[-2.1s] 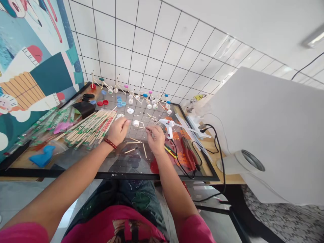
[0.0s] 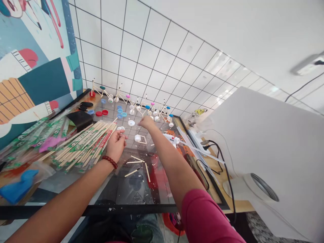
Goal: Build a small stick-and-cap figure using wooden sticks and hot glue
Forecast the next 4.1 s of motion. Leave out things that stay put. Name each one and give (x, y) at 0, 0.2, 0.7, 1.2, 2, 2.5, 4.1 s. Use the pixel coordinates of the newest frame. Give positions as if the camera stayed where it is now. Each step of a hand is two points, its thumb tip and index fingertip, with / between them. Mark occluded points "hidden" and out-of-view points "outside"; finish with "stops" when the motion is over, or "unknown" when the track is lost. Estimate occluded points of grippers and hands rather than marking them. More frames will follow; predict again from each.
clear toothpick container: hidden hidden (134, 140) (130, 144) (133, 148) stops
left hand: (128, 135)/(124, 132) (128, 135)/(125, 133) (137, 136)/(135, 140) (135, 140)/(130, 141) (143, 150)/(140, 146) (143, 150)/(141, 148) (142, 150)/(139, 143)
right hand: (138, 125)/(139, 124) (137, 125)/(137, 125) (136, 139)/(135, 141) (140, 155)/(141, 156) (145, 149)/(143, 150) (144, 150)/(142, 150) (143, 151)/(138, 150)

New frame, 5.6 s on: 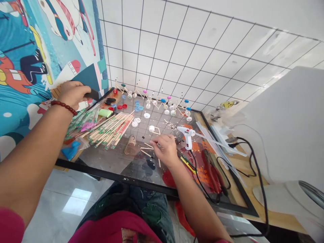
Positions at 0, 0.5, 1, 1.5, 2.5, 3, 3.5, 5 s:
black paper strip: hidden (154, 154) (156, 186) (156, 185) (157, 172) (157, 172) (160, 181) (154, 204)
thin wooden toothpick: (152, 141) hidden hidden hidden hidden (155, 183) hidden (154, 183)
right hand: (152, 141)/(151, 143) (156, 153)/(151, 148) (160, 179)/(157, 176) (170, 173)/(168, 164) (161, 185)/(158, 187) (159, 183)/(158, 188) (165, 179)/(168, 176) (160, 187)/(154, 185)

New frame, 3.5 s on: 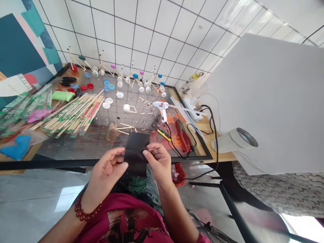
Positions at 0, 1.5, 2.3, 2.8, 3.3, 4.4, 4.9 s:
black paper strip: (136, 153) (132, 175) (132, 170) (131, 169) (130, 172) (130, 170) (129, 169)
left hand: (128, 162)/(126, 151) (130, 159)/(136, 164) (131, 157)/(137, 163) (133, 155)/(132, 163) (132, 154)/(134, 159) (131, 153)/(129, 161) (132, 154)/(129, 158)
right hand: (142, 151)/(145, 148) (137, 159)/(131, 159) (138, 155)/(135, 158) (140, 153)/(136, 154) (136, 155)/(137, 160) (136, 155)/(137, 160) (139, 151)/(136, 153)

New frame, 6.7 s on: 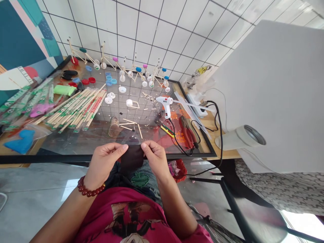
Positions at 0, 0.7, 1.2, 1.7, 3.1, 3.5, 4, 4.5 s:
left hand: (130, 146)/(126, 152) (136, 148)/(134, 150) (133, 146)/(132, 152) (132, 147)/(127, 147) (133, 142)/(128, 152) (135, 144)/(131, 146) stops

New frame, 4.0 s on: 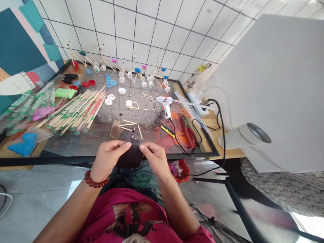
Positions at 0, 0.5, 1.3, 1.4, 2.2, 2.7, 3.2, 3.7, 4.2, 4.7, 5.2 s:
black paper strip: (131, 157) (131, 156) (132, 159) (131, 157) (128, 160) (128, 159) (128, 160) (129, 158) (127, 158) (127, 156) (124, 167)
left hand: (135, 144)/(130, 149) (133, 142)/(131, 148) (136, 146)/(134, 150) (134, 143)/(131, 147) (136, 144)/(132, 146) (134, 144)/(131, 147) (135, 145)/(133, 146) (135, 145)/(133, 147) (134, 143)/(131, 145) (133, 143)/(130, 147) (128, 146)/(125, 148)
right hand: (138, 146)/(139, 153) (139, 145)/(139, 152) (134, 148)/(135, 152) (135, 148)/(136, 152) (136, 148)/(136, 151) (134, 148)/(135, 151) (136, 147)/(135, 150) (136, 146)/(137, 150) (135, 147)/(137, 146) (138, 142)/(137, 149) (135, 146)/(135, 152)

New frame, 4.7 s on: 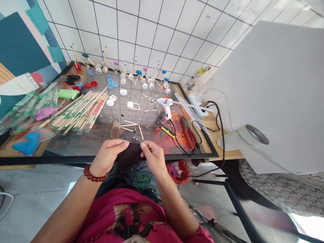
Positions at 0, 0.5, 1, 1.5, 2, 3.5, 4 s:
black paper strip: (129, 156) (126, 166) (126, 183) (134, 139) (125, 136) (125, 128) (127, 130)
left hand: (135, 143)/(132, 147) (130, 146)/(127, 148) (129, 164)/(123, 169) (110, 133)/(116, 129) (86, 115)/(110, 113) (132, 109)/(125, 114) (138, 114)/(134, 119)
right hand: (139, 142)/(138, 149) (137, 146)/(137, 152) (133, 166)/(135, 171) (155, 132)/(150, 136) (149, 124)/(143, 128) (133, 115)/(136, 122) (135, 115)/(136, 120)

